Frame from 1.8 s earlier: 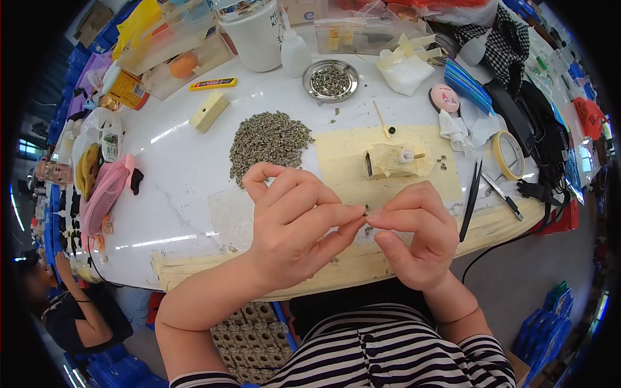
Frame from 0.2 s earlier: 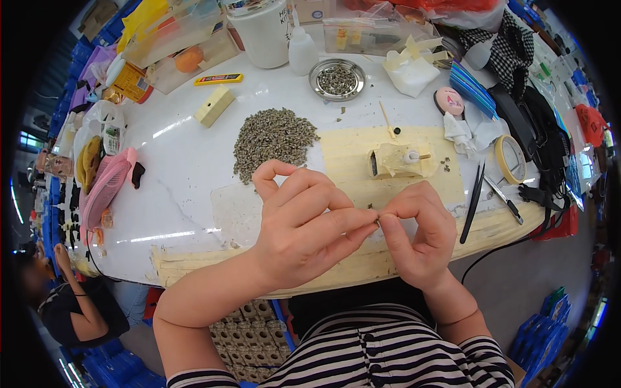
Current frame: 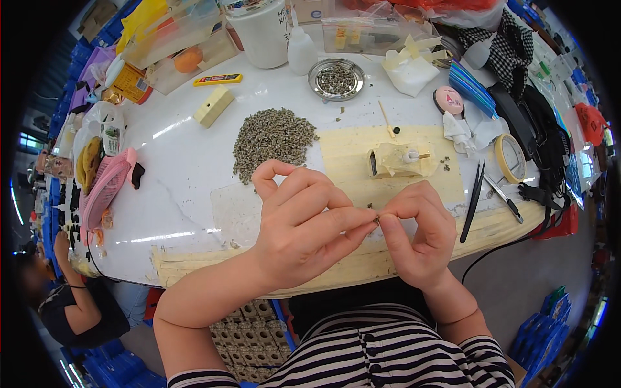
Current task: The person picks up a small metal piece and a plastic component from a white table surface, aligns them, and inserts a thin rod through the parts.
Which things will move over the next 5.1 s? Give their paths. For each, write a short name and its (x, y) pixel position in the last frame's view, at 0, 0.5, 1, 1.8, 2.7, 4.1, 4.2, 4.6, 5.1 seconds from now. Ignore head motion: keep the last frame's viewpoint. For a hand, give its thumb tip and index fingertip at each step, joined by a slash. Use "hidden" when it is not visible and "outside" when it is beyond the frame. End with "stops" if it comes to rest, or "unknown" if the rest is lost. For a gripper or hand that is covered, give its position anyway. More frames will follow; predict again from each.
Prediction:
left hand: (358, 225)/(366, 216) (365, 226)/(369, 216) (368, 221)/(366, 212) (370, 229)/(371, 217) (367, 229)/(369, 217) (349, 217)/(359, 209) stops
right hand: (378, 216)/(384, 216) (383, 217)/(388, 215) (388, 221)/(388, 207) (384, 220)/(388, 211) (379, 225)/(380, 212) (375, 226)/(375, 209) stops

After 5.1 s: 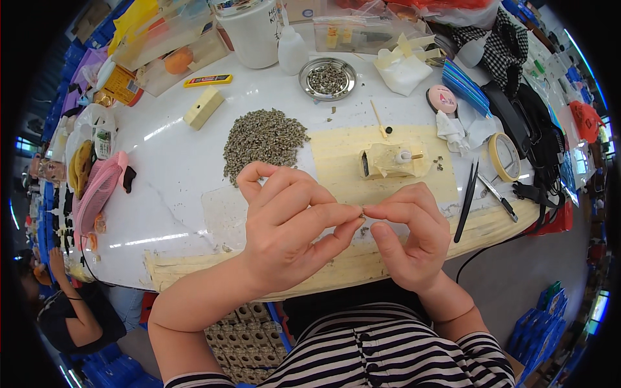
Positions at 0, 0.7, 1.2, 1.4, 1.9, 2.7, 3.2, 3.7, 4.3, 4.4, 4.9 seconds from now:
right hand: (367, 227)/(368, 210) (369, 233)/(369, 216) (365, 227)/(369, 210) (366, 232)/(370, 215) (366, 227)/(368, 210) (367, 228)/(372, 216) (367, 229)/(370, 212) (365, 229)/(371, 212) (370, 228)/(371, 209) (373, 225)/(375, 208) (416, 164)/(423, 154)

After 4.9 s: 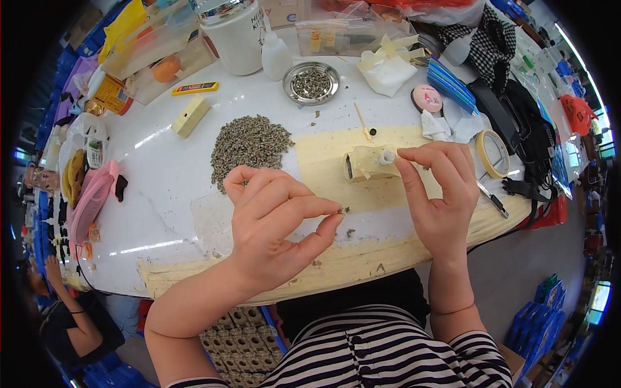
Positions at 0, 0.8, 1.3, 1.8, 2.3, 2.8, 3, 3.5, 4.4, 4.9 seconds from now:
tiny metal and plastic part: (342, 211) (344, 216) (344, 217) (345, 218) (346, 219) (344, 216) (350, 224) (345, 217) stops
thin rod with wooden handle: (398, 157) (389, 204) (385, 204) (418, 159) (398, 155) stops
right hand: (400, 164)/(406, 154) (385, 202)/(394, 198) (382, 201)/(390, 198) (421, 157)/(430, 158) (350, 224)/(351, 213) (351, 230)/(347, 212) (346, 234)/(345, 218) (348, 238)/(348, 215) (350, 234)/(350, 213) (350, 237)/(349, 222)

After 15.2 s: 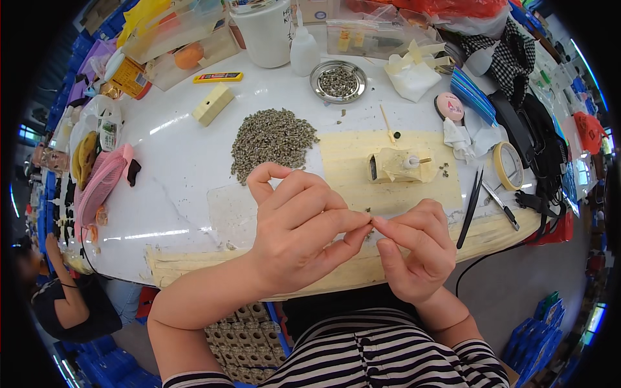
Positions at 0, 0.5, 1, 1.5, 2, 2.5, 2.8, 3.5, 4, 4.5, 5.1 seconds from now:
tiny metal and plastic part: (372, 221) (372, 223) (375, 226) (368, 220) (374, 224) (370, 221) (366, 223) (373, 224) (379, 233) (371, 222) (370, 223)
left hand: (353, 226)/(362, 219) (354, 227)/(362, 221) (355, 228)/(363, 221) (351, 222)/(361, 219) (355, 228)/(362, 221) (349, 224)/(358, 219) (350, 224)/(357, 220) (353, 228)/(365, 218) (354, 242)/(374, 230) (353, 228)/(362, 221) (352, 228)/(360, 222)

